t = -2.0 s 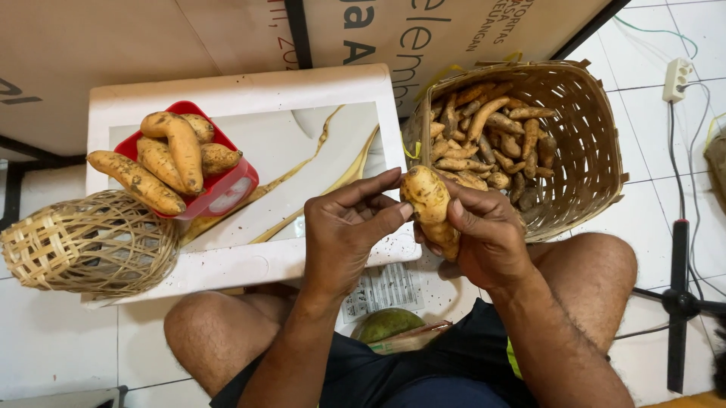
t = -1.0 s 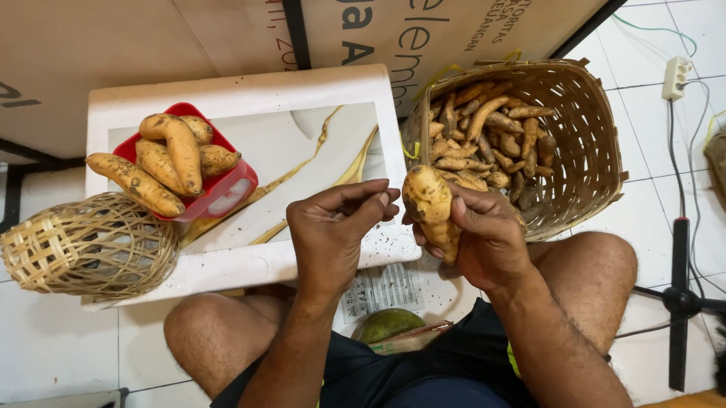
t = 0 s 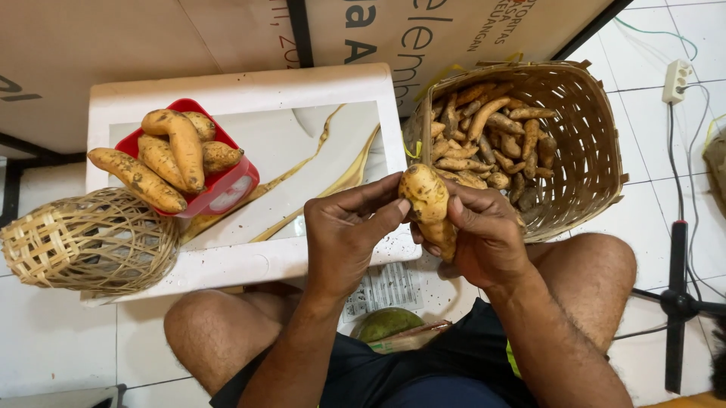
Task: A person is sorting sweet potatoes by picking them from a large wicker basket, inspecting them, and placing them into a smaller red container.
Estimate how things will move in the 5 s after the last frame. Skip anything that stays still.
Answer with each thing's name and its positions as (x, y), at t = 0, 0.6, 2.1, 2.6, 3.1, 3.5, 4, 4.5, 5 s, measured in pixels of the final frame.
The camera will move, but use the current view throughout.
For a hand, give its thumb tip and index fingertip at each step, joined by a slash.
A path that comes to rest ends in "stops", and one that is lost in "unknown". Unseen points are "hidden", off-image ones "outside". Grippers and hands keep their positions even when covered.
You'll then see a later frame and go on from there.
left hand: (406, 208)/(396, 176) (408, 210)/(395, 181) (399, 210)/(393, 182) (398, 212)/(392, 181) (405, 209)/(395, 182) (406, 212)/(399, 178) (396, 199)/(410, 199) (385, 207)/(400, 201) (394, 203)/(395, 202)
right hand: (458, 205)/(427, 177) (457, 204)/(427, 175) (444, 205)/(422, 172) (443, 203)/(421, 170) (445, 207)/(423, 173) (456, 203)/(429, 176) (455, 203)/(423, 180) (445, 202)/(414, 184) (443, 201)/(413, 186)

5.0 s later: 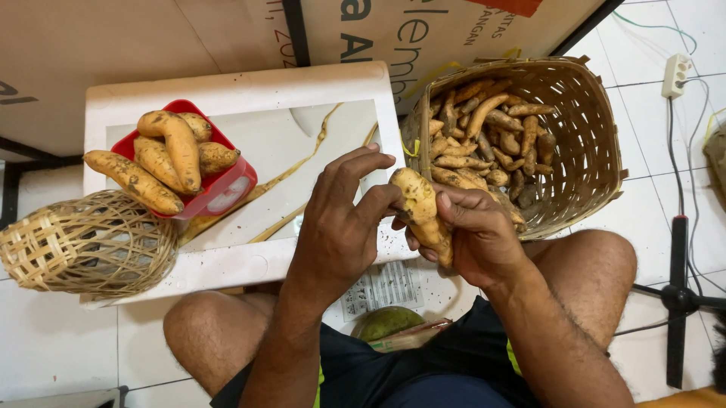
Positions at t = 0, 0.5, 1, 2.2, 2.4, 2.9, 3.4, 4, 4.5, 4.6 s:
left hand: (393, 203)/(393, 202) (397, 210)/(396, 209) (406, 222)/(398, 220) (402, 207)/(391, 165) (416, 214)/(407, 169) (411, 212)/(401, 169) (413, 214)/(402, 169) (405, 212)/(399, 172) (412, 214)/(402, 175) (412, 215)/(401, 176)
right hand: (442, 200)/(412, 185) (447, 194)/(416, 200) (461, 192)/(426, 199) (455, 195)/(422, 184) (454, 198)/(431, 171) (451, 199)/(433, 167) (449, 200)/(432, 168) (454, 203)/(429, 175) (452, 203)/(422, 180) (453, 203)/(421, 179)

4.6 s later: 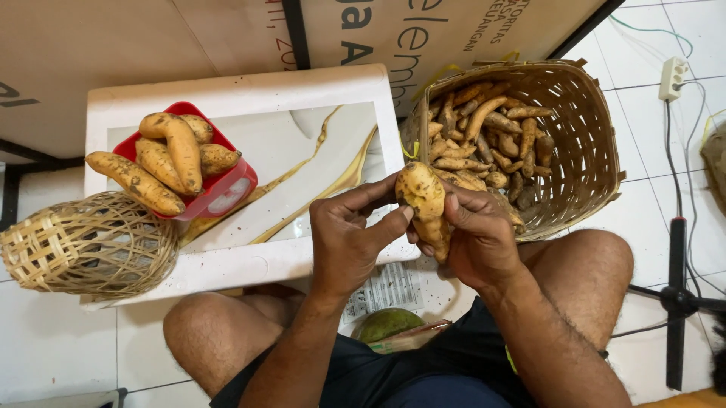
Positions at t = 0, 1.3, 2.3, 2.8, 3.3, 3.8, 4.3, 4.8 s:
left hand: (412, 215)/(401, 176) (411, 220)/(401, 183) (397, 211)/(391, 185) (405, 219)/(394, 189) (396, 216)/(393, 190) (384, 212)/(390, 187) (407, 208)/(393, 204) (391, 200)/(394, 199)
right hand: (452, 202)/(421, 179) (448, 204)/(413, 186) (441, 199)/(407, 193) (441, 202)/(407, 194) (434, 202)/(409, 182) (436, 199)/(412, 179) (445, 194)/(418, 179) (451, 192)/(422, 178)

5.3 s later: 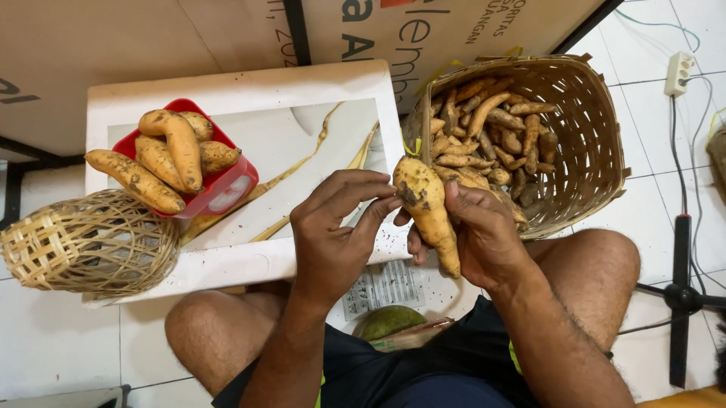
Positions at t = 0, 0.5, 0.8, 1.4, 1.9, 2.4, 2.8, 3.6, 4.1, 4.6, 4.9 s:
long tapered yellow sweet potato: (428, 211) (424, 211) (423, 211) (417, 214) (425, 207) (430, 206) (431, 220) (433, 226) (438, 215) stops
left hand: (396, 194)/(395, 192) (401, 203)/(390, 173) (402, 207)/(391, 174) (390, 209)/(388, 178) (404, 204)/(389, 185) (402, 196)/(400, 190) (394, 198)/(404, 200) (400, 208)/(397, 213) (391, 221)/(394, 218) (406, 211)/(411, 205) (401, 209)/(409, 207)
right hand: (450, 184)/(414, 198) (452, 191)/(418, 196) (449, 196)/(415, 183) (435, 203)/(415, 178) (451, 196)/(425, 182) (457, 194)/(425, 184) (451, 196)/(416, 197) (448, 193)/(414, 211) (456, 186)/(425, 204) (457, 190)/(426, 207) (456, 193)/(428, 207)

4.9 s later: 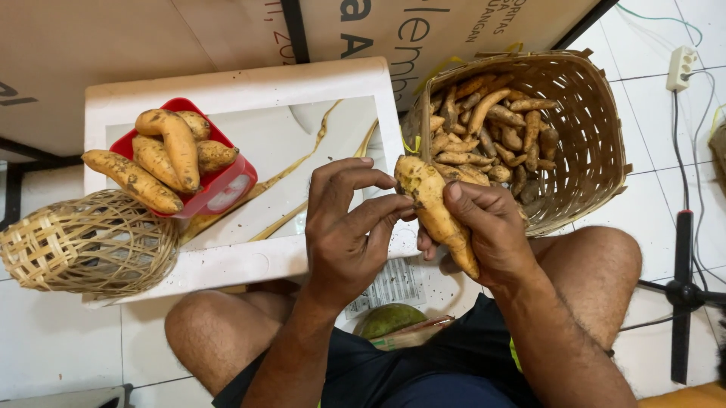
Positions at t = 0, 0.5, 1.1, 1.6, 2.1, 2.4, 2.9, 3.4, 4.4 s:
long tapered yellow sweet potato: (437, 213) (434, 210) (433, 209) (433, 205) (433, 208) (431, 214) (434, 226) (437, 194) (436, 195)
left hand: (399, 207)/(407, 205) (403, 207)/(401, 207) (403, 201)/(401, 198) (397, 200)/(394, 200) (405, 213)/(392, 173) (403, 217)/(391, 166) (403, 235)/(402, 185) (385, 215)/(389, 165) (386, 218)/(387, 169)
right hand: (455, 191)/(427, 204) (453, 192)/(427, 201) (453, 193)/(423, 193) (454, 187)/(425, 193) (457, 189)/(426, 203) (450, 196)/(422, 205) (443, 205)/(415, 194) (442, 227)/(449, 164) (426, 209)/(436, 171)

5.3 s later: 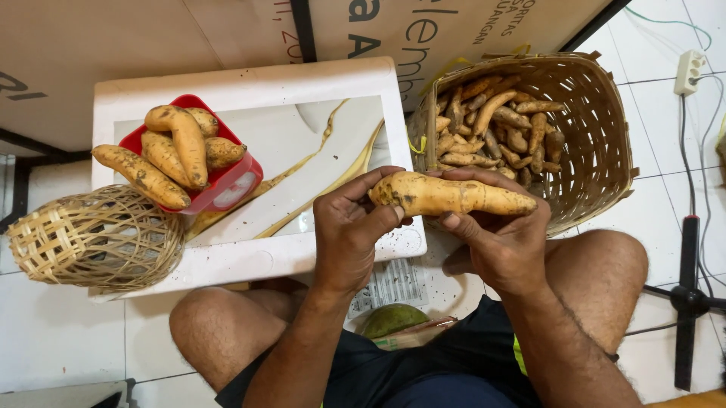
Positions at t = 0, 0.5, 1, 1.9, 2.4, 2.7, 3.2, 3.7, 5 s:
long tapered yellow sweet potato: (447, 196) (443, 198) (446, 197) (463, 190) (458, 195) (456, 197) (456, 201) (465, 190) (452, 197)
left hand: (402, 212)/(396, 171) (392, 219)/(396, 173) (394, 219)/(400, 172) (406, 204)/(405, 205) (396, 203)/(405, 201) (393, 210)/(405, 209) (395, 219)/(400, 222) (401, 256)/(387, 243) (398, 228)/(399, 172)
right hand: (428, 211)/(443, 173) (435, 228)/(446, 177) (439, 229)/(450, 177) (456, 214)/(463, 169) (451, 215)/(455, 175) (458, 216)/(457, 178) (463, 220)/(457, 181) (479, 207)/(473, 168) (453, 224)/(457, 175)

